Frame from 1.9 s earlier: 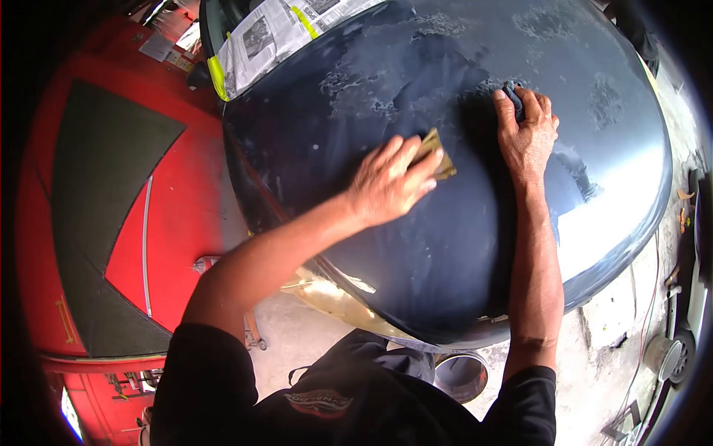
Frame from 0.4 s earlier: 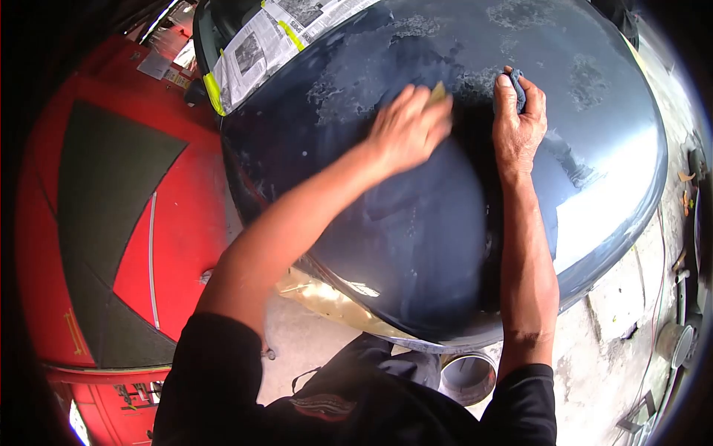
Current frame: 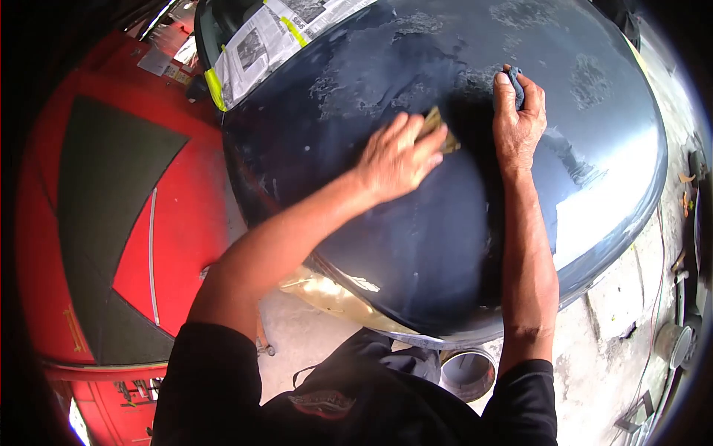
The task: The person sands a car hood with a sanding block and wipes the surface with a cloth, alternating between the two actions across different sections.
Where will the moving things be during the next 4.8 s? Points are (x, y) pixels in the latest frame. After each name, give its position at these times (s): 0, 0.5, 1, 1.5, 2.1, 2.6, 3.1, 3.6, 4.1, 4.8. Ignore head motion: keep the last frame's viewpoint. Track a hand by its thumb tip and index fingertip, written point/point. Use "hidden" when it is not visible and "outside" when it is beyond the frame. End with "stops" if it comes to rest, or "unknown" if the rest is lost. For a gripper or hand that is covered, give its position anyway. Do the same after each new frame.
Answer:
sanding block wrapped in yellowish sandpaper: (435, 134) (442, 79) (357, 186) (245, 191) (371, 206) (413, 243) (418, 311) (557, 297) (568, 280) (499, 99)
small blue cloth: (515, 87) (516, 86) (452, 66) (335, 112) (336, 120) (336, 120) (336, 120) (344, 111) (354, 114) (325, 107)
left hand: (438, 148)/(443, 123) (451, 104)/(452, 83) (360, 206)/(358, 177) (231, 183)/(221, 165) (349, 234)/(350, 193) (391, 276)/(392, 244) (376, 261)/(391, 253) (365, 118)/(344, 85) (368, 114)/(362, 104) (335, 105)/(328, 96)
right hand: (499, 77)/(506, 73) (496, 77)/(506, 72) (421, 77)/(434, 66) (302, 149)/(307, 130) (360, 245)/(382, 219) (366, 260)/(447, 240) (411, 332)/(422, 314) (528, 309)/(557, 301) (555, 289)/(583, 279) (503, 128)/(493, 100)

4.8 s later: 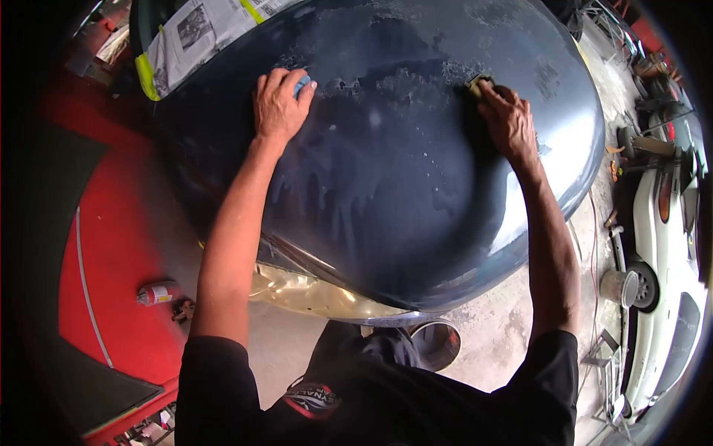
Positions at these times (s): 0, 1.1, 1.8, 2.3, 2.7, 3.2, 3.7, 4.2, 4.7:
sanding block wrapped in yellowish sandpaper: (482, 90) (436, 70) (441, 108) (440, 113) (429, 62) (436, 75) (440, 114) (427, 122) (440, 82)
small blue cloth: (300, 85) (304, 65) stops
left hand: (311, 84)/(305, 73) (315, 67)/(303, 57) stops
right hand: (483, 115)/(478, 90) (444, 90)/(433, 65) (449, 120)/(439, 93) (447, 124)/(436, 95) (435, 88)/(426, 64) (445, 95)/(435, 70) (449, 125)/(436, 100) (442, 130)/(422, 103) (452, 98)/(437, 73)

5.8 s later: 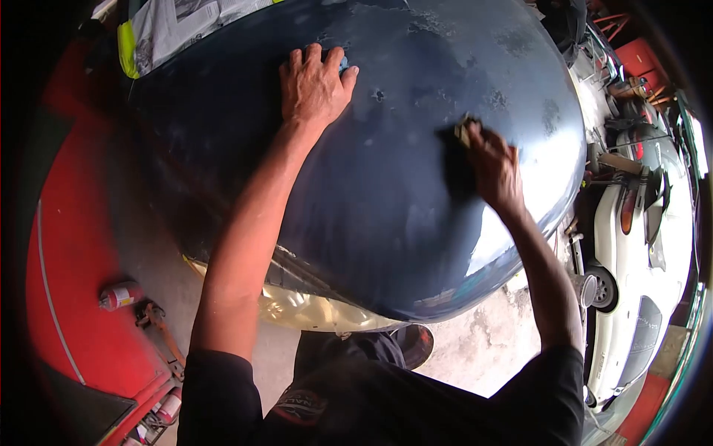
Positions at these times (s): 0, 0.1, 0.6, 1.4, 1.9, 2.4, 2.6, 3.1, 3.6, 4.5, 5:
sanding block wrapped in yellowish sandpaper: (468, 133) (472, 142) (487, 99) (477, 145) (490, 98) (488, 81) (492, 136) (499, 100) (504, 84) (495, 105) (490, 124)
right hand: (477, 146)/(473, 119) (479, 152)/(475, 125) (489, 118)/(486, 96) (485, 155)/(477, 133) (495, 116)/(490, 92) (490, 102)/(486, 81) (497, 147)/(494, 121) (500, 115)/(497, 94) (503, 103)/(501, 84) (497, 129)/(491, 105) (494, 133)/(490, 109)

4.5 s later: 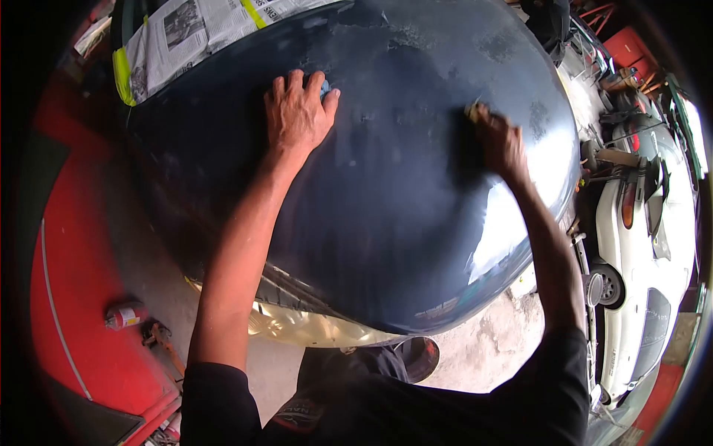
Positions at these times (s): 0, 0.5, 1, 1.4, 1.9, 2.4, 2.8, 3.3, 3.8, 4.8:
sanding block wrapped in yellowish sandpaper: (478, 114) (474, 134) (487, 127) (490, 123) (487, 95) (483, 79) (459, 95) (464, 92) (482, 91) (474, 114)
right hand: (482, 137)/(474, 114) (480, 143)/(473, 118) (490, 137)/(486, 116) (492, 133)/(490, 111) (491, 111)/(487, 92) (487, 98)/(483, 79) (468, 112)/(458, 89) (473, 111)/(463, 88) (489, 110)/(482, 89) (483, 131)/(475, 109)

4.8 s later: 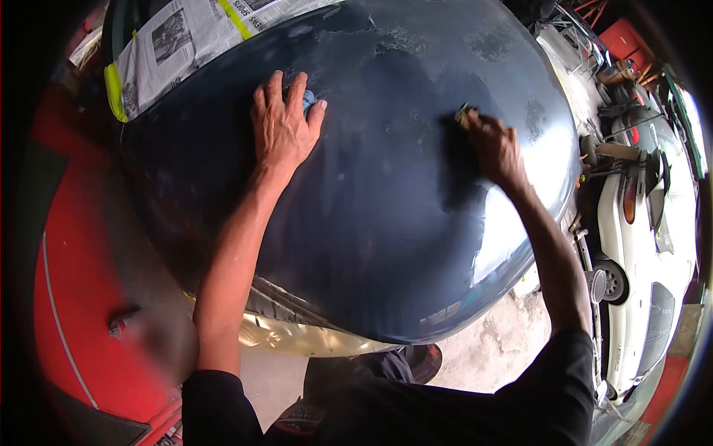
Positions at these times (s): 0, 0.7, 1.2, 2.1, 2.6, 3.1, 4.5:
sanding block wrapped in yellowish sandpaper: (467, 118) (495, 223) (509, 243) (431, 210) (424, 225) (410, 209) (400, 149)
small blue cloth: (305, 99) (420, 74) (383, 79) (307, 97) (307, 93) (305, 91) (309, 97)
left hand: (320, 103)/(302, 77) (428, 82)/(406, 61) (516, 166)/(510, 146) (317, 97)/(296, 85) (316, 97)/(295, 86) (315, 98)/(294, 88) (325, 101)/(297, 93)
right hand: (476, 136)/(467, 113) (498, 240)/(498, 215) (512, 261)/(514, 238) (438, 213)/(421, 191) (430, 222)/(411, 201) (420, 205)/(400, 183) (415, 167)/(398, 141)

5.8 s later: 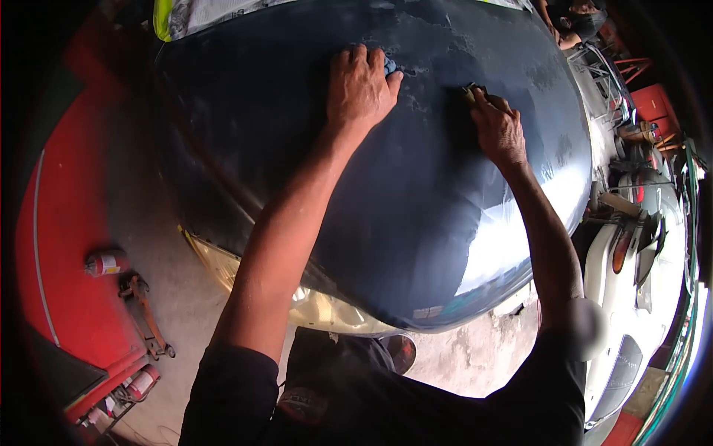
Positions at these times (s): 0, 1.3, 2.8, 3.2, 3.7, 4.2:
sanding block wrapped in yellowish sandpaper: (476, 96) (438, 232) (439, 142) (422, 144) (487, 174) (491, 188)
small blue cloth: (388, 66) (388, 67) (405, 105) (514, 191) (533, 175) (548, 182)
left hand: (397, 73)/(378, 56) (398, 72)/(377, 57) (412, 102)/(405, 96) (456, 136)/(419, 86) (482, 191)/(495, 174) (489, 197)/(499, 183)
right hand: (476, 119)/(476, 97) (448, 226)/(437, 204) (420, 156)/(442, 127) (508, 195)/(527, 173) (527, 177)/(539, 161) (547, 183)/(555, 171)

